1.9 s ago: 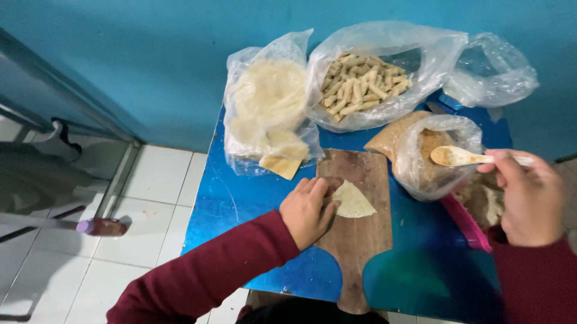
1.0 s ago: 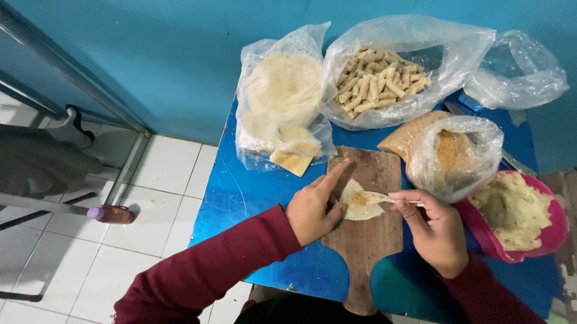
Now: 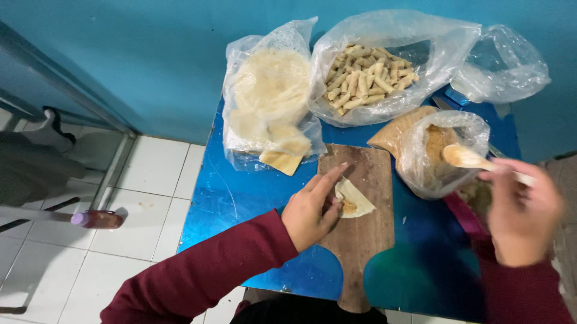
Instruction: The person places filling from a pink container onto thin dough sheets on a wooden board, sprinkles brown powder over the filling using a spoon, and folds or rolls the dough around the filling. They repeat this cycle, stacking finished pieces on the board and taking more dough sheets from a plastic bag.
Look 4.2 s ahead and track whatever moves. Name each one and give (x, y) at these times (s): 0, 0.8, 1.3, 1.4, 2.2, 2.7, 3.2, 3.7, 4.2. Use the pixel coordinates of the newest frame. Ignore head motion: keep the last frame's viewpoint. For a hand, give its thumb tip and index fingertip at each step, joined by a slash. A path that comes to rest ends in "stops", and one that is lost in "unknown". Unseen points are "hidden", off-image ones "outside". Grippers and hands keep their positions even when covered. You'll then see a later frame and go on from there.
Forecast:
white plastic spoon: (478, 162) (448, 164) stops
thin dough sheet with filling: (353, 201) (351, 206) (350, 207) (349, 202) (346, 192) (346, 194) (346, 195) (345, 188) (343, 190)
left hand: (337, 206)/(345, 163) (335, 210)/(352, 178) (340, 214)/(354, 185) (341, 216)/(346, 203) (345, 205)/(341, 198) (336, 202)/(338, 197) (335, 201)/(341, 191) (335, 203)/(340, 194) (333, 199)/(336, 190)
right hand: (504, 169)/(500, 165) (364, 214)/(370, 204) (370, 210)/(368, 203) (369, 210)/(368, 201) (353, 207)/(356, 202) (354, 202)/(351, 197) (349, 201)/(352, 196) (355, 201)/(349, 195) (353, 195)/(347, 186)

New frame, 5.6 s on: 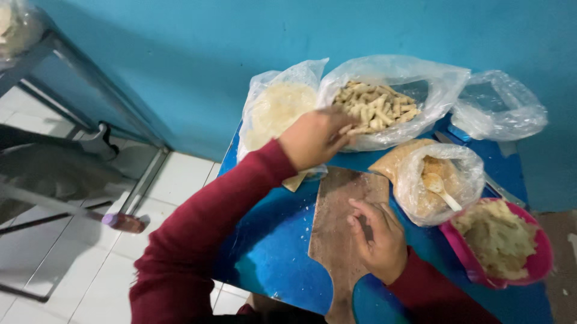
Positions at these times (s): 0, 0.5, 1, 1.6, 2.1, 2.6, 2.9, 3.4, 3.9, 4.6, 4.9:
stack of triangular dough sheets: (294, 182) (299, 175) (345, 210) (354, 204) (349, 201) (349, 216) (336, 211) (325, 199) (346, 206) (348, 214) (350, 215)
thin triangular dough sheet: hidden hidden hidden hidden hidden (365, 202) (398, 182) (358, 193) stops
left hand: (348, 136)/(358, 122) (294, 173)/(292, 159) (348, 213)/(352, 198) (344, 210)/(356, 199) (336, 210)/(340, 206) (342, 220)/(336, 213) (325, 218)/(321, 209) (316, 208)/(309, 199) (342, 219)/(349, 193) (353, 235)/(354, 201) (353, 235)/(356, 202)
right hand: (351, 219)/(353, 200) (339, 233)/(337, 213) (354, 218)/(366, 194) (358, 225)/(365, 205) (355, 222)/(356, 211) (387, 206)/(379, 206) (413, 187)/(413, 186) (360, 220)/(360, 210) (359, 233)/(365, 213) (366, 238)/(361, 230) (367, 240)/(363, 235)

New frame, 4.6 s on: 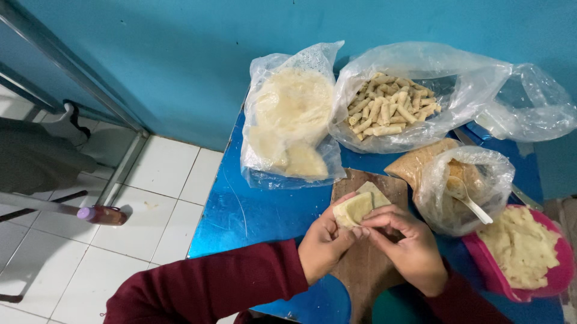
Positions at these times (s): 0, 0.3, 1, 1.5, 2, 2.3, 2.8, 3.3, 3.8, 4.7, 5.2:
stack of triangular dough sheets: (352, 211) (355, 212) (334, 200) (328, 194) (337, 201) (352, 218) (350, 215) (332, 196) (332, 197) (357, 219) (332, 204)
thin triangular dough sheet: hidden hidden (406, 188) (367, 205) (370, 203) (370, 203) hidden hidden hidden hidden hidden
thin triangular dough sheet: hidden hidden hidden hidden hidden hidden (388, 206) (365, 209) (366, 210) (368, 216) (369, 219)
left hand: (356, 231)/(355, 195) (356, 231)/(358, 196) (329, 211)/(330, 185) (325, 206)/(322, 179) (334, 210)/(333, 182) (352, 229)/(361, 204) (338, 212)/(349, 196) (319, 199)/(327, 180) (319, 199)/(327, 180) (350, 238)/(357, 202) (322, 215)/(331, 187)
right hand: (367, 233)/(363, 225) (369, 235)/(365, 230) (412, 198)/(411, 191) (373, 229)/(373, 220) (362, 238)/(374, 219) (362, 240)/(373, 219) (406, 207)/(395, 202) (371, 230)/(370, 220) (368, 237)/(366, 222) (368, 239)/(371, 231) (411, 208)/(407, 203)

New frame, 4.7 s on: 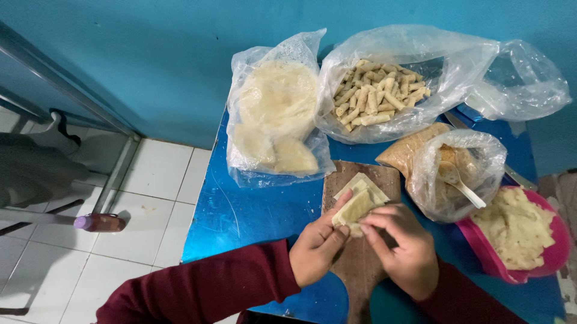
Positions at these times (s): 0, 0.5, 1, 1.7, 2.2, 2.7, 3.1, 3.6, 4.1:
stack of triangular dough sheets: (352, 210) (328, 196) (323, 190) (328, 189) (359, 209) (348, 213) (326, 189) (329, 190) (343, 200)
thin triangular dough sheet: hidden (394, 188) (361, 208) (362, 210) hidden hidden hidden hidden hidden
thin triangular dough sheet: hidden hidden hidden hidden hidden (386, 197) (360, 210) (358, 218) (361, 227)
left hand: (347, 229)/(352, 193) (318, 208)/(326, 179) (314, 201)/(316, 174) (318, 204)/(320, 175) (343, 243)/(355, 195) (337, 215)/(346, 191) (319, 200)/(320, 175) (322, 201)/(323, 177) (335, 210)/(340, 183)
right hand: (365, 229)/(368, 220) (406, 195)/(402, 190) (362, 236)/(363, 227) (358, 247)/(361, 225) (363, 232)/(365, 220) (408, 195)/(399, 194) (372, 232)/(372, 222) (372, 260)/(358, 237) (357, 258)/(361, 243)

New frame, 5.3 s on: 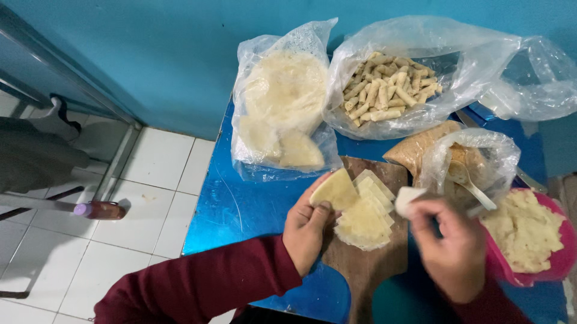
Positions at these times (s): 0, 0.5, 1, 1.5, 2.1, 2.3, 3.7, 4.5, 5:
stack of triangular dough sheets: (335, 190) (333, 190) (335, 192) (336, 197) (337, 198) (337, 198) (353, 220) (334, 197) (334, 199)
thin triangular dough sheet: (408, 200) (360, 224) (361, 226) (360, 231) (361, 231) (361, 231) (364, 239) (364, 239) hidden
thin triangular dough sheet: hidden hidden hidden hidden hidden hidden (394, 206) (400, 209) (356, 239)
left hand: (327, 204)/(334, 177) (327, 202)/(332, 175) (330, 206)/(335, 178) (333, 211)/(336, 185) (333, 213)/(337, 186) (333, 214)/(337, 187) (344, 226)/(353, 198) (316, 198)/(317, 172) (321, 202)/(319, 172)
right hand: (415, 210)/(418, 204) (362, 256)/(363, 242) (358, 254)/(365, 245) (373, 234)/(382, 223) (379, 223)/(381, 218) (378, 222)/(381, 217) (423, 209)/(414, 203) (399, 228)/(402, 222) (363, 268)/(364, 256)

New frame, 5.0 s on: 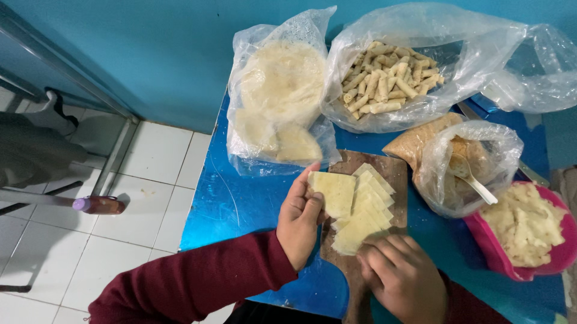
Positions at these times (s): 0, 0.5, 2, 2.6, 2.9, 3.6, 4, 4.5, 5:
stack of triangular dough sheets: (333, 193) (329, 192) (292, 130) (291, 132) (290, 130) (295, 141) stops
thin triangular dough sheet: (355, 233) (355, 236) (367, 245) stops
left hand: (320, 196)/(318, 165) (321, 179)/(322, 154) (301, 144)/(302, 131) (303, 149)/(305, 135) (302, 150)/(304, 136) (319, 165)/(315, 161) (348, 206)/(358, 174) (351, 216)/(352, 175) (351, 226)/(349, 179)
right hand: (362, 261)/(363, 249) (351, 258)/(360, 242) (453, 208)/(472, 210) (472, 246)/(482, 222) (468, 243)/(483, 232) (466, 236)/(488, 237) (415, 239)/(395, 217) (417, 235)/(391, 216) (402, 225)/(364, 207)

